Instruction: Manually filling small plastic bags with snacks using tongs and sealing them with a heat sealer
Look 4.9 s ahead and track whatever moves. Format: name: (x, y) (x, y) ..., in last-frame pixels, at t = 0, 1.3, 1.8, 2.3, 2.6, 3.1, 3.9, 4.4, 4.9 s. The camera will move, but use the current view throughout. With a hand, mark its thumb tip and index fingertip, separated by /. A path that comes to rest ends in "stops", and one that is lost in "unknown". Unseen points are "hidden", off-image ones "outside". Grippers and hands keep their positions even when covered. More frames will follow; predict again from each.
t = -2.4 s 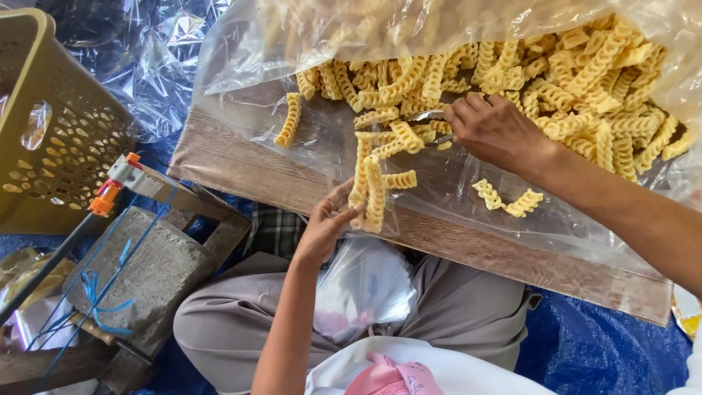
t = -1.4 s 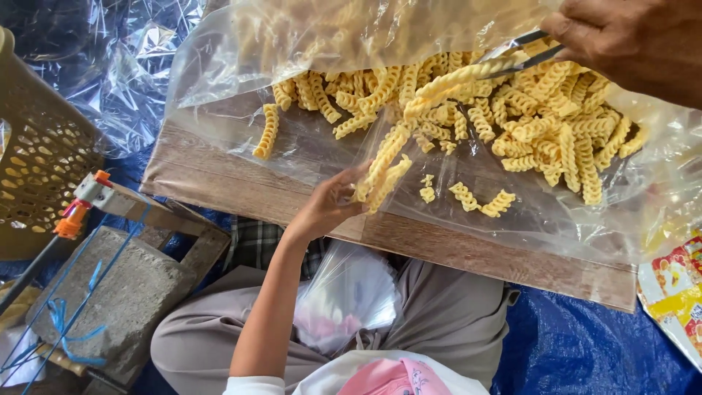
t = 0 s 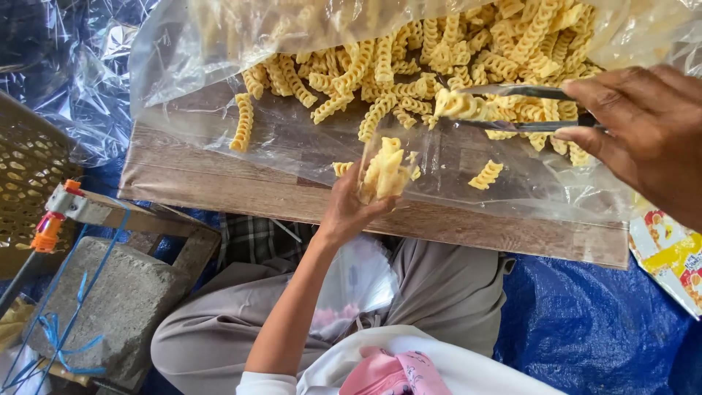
metal tongs: (526, 108) (407, 158) stops
small clear plastic bag: (383, 170) (300, 191) (252, 256) (148, 322) (84, 376) (83, 350) (92, 344) outside hidden
left hand: (398, 204)/(384, 160) (285, 188)/(280, 153) (172, 228)/(186, 206) (68, 331)/(64, 306) outside/(1, 390) (12, 381)/(19, 391) (9, 381)/outside (253, 338)/(223, 305) (369, 286)/(369, 271)
right hand: (577, 131)/(577, 83) (309, 188)/(304, 187) (250, 182)/(254, 194) (142, 265)/(123, 255) (112, 297)/(87, 286) (67, 294)/(79, 288) (68, 283)/(75, 283) outside (264, 283)/(260, 292)

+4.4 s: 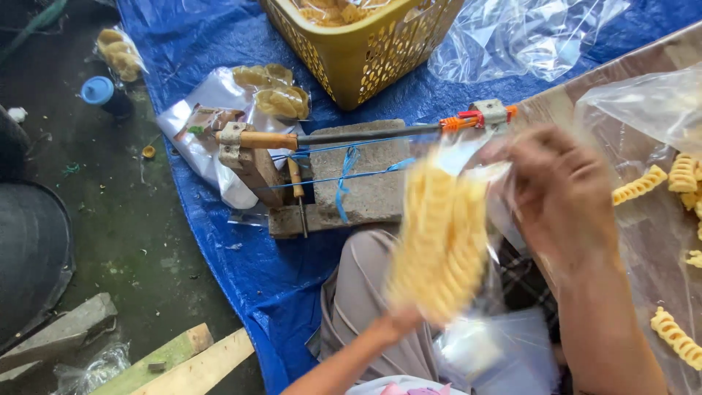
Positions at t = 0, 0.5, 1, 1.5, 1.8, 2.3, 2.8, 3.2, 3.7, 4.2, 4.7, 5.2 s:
small clear plastic bag: hidden hidden (510, 371) outside (587, 388) (522, 310) (561, 299) (587, 308) (681, 368) outside outside outside
left hand: (438, 304)/(431, 254) (482, 358)/(491, 349) (489, 387)/(495, 382) outside (531, 366)/(525, 363) (488, 312)/(488, 314) (526, 303)/(526, 304) (543, 306)/(543, 304) (639, 345)/(634, 337) (700, 365)/(701, 367) (668, 348)/(681, 346) (637, 335)/(662, 321)
right hand: (519, 150)/(520, 150) (510, 295)/(490, 292) outside/(535, 382) outside outside outside outside outside outside outside outside outside

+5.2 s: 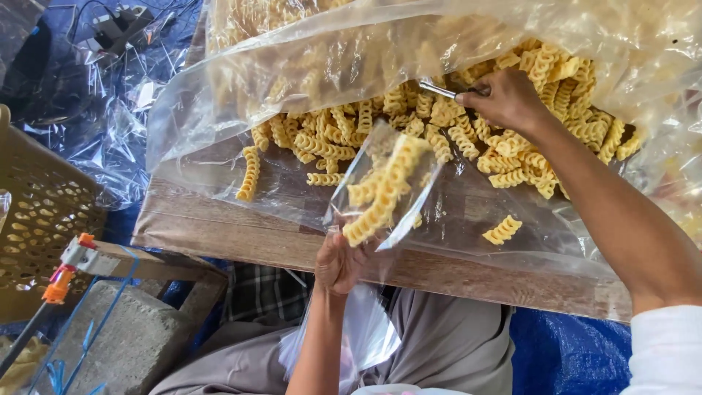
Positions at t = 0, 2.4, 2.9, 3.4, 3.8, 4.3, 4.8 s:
metal tongs: (446, 91) hidden hidden (521, 144) (481, 196) (453, 191) (507, 175)
small clear plastic bag: (384, 187) (315, 198) (344, 202) (339, 202) (359, 205) (372, 213) (337, 200)
left hand: (340, 238)/(352, 205) (284, 230)/(299, 218) (307, 225)/(321, 214) (317, 225)/(334, 203) (342, 235)/(346, 209) (347, 240)/(353, 226) (317, 233)/(329, 203)

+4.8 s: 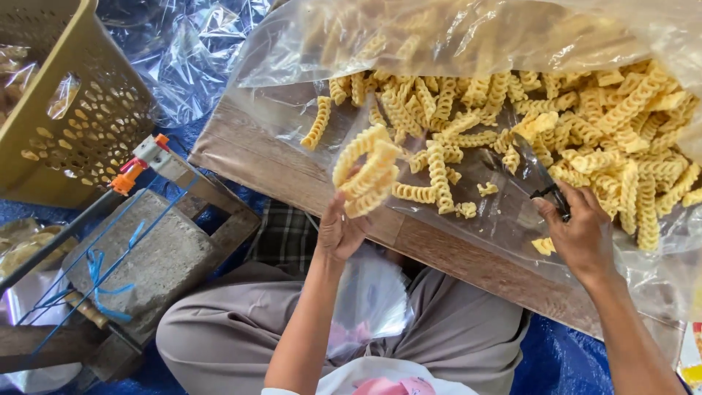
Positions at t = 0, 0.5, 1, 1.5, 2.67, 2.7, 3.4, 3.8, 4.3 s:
metal tongs: (540, 176) (518, 171) (618, 247) (587, 191) (467, 231) (467, 233) (485, 270) (499, 281) (505, 269)
small clear plastic bag: (367, 167) (391, 229) outside (433, 291) (381, 227) (382, 224) (374, 223) (402, 244) (395, 217)
left hand: (342, 195)/(358, 169) (376, 282)/(378, 244) outside (418, 336)/(426, 296) (401, 274)/(379, 171) (402, 273)/(382, 171) (388, 274)/(385, 206) (413, 291)/(391, 205) (406, 260)/(390, 206)
right hand: (537, 200)/(560, 180) (491, 179)/(521, 151) (633, 272)/(647, 236) (618, 212)/(629, 180) (440, 259)/(446, 223) (438, 259)/(444, 223) (449, 274)/(445, 238) (447, 277)/(444, 261) (468, 269)/(460, 223)

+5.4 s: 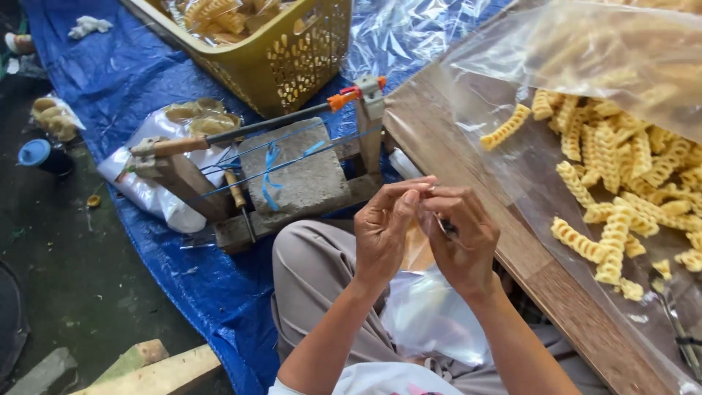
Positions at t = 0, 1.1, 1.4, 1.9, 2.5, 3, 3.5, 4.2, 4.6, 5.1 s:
metal tongs: (682, 327) (682, 327) (682, 327) (682, 327) (682, 327) (682, 327) (682, 327) (682, 327) (661, 328) outside
small clear plastic bag: (418, 241) (282, 187) (280, 187) (278, 181) (280, 110) hidden hidden hidden hidden hidden
small clear plastic bag: hidden hidden hidden hidden hidden (458, 310) (487, 333) (600, 338) (545, 284) (493, 274)
left hand: (417, 193)/(430, 188) (246, 171)/(239, 176) (233, 164)/(221, 181) (229, 158)/(216, 177) (331, 241)/(339, 236) (470, 340)/(477, 335) (486, 319)/(495, 336) (529, 327)/(528, 326) (502, 285)/(503, 279) (466, 274)/(467, 274)
right hand: (420, 203)/(417, 206) (310, 152)/(320, 159) (306, 144)/(311, 146) (304, 137)/(306, 138) (410, 78)/(404, 45) (453, 324)/(444, 324) (512, 328)/(511, 306) (645, 358)/(638, 356) (636, 337)/(674, 333) outside

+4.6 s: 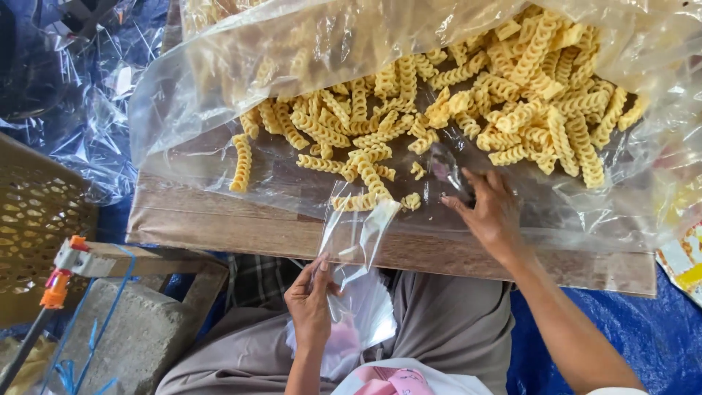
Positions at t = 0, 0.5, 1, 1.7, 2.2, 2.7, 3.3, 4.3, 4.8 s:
metal tongs: (452, 178) (464, 118) (403, 68) (467, 102) (473, 90) (443, 106) (447, 129) (509, 161) (496, 124)
small clear plastic bag: (355, 230) (326, 253) (314, 259) (371, 195) (382, 183) (378, 177) (415, 200) (355, 221) (344, 235)
left hand: (325, 267)/(328, 257) (303, 279)/(310, 273) (292, 285)/(301, 277) (343, 209)/(349, 202) (357, 198)/(364, 188) (356, 186)/(368, 179) (370, 217)/(381, 174) (293, 242)/(312, 223) (301, 254)/(328, 239)
right hand: (446, 198)/(464, 169) (452, 148)/(468, 117) (399, 79)/(420, 68) (469, 103)/(468, 109) (481, 88)/(467, 101) (472, 135)/(480, 126) (483, 168)/(458, 120) (526, 183)/(528, 142) (498, 152)/(493, 92)

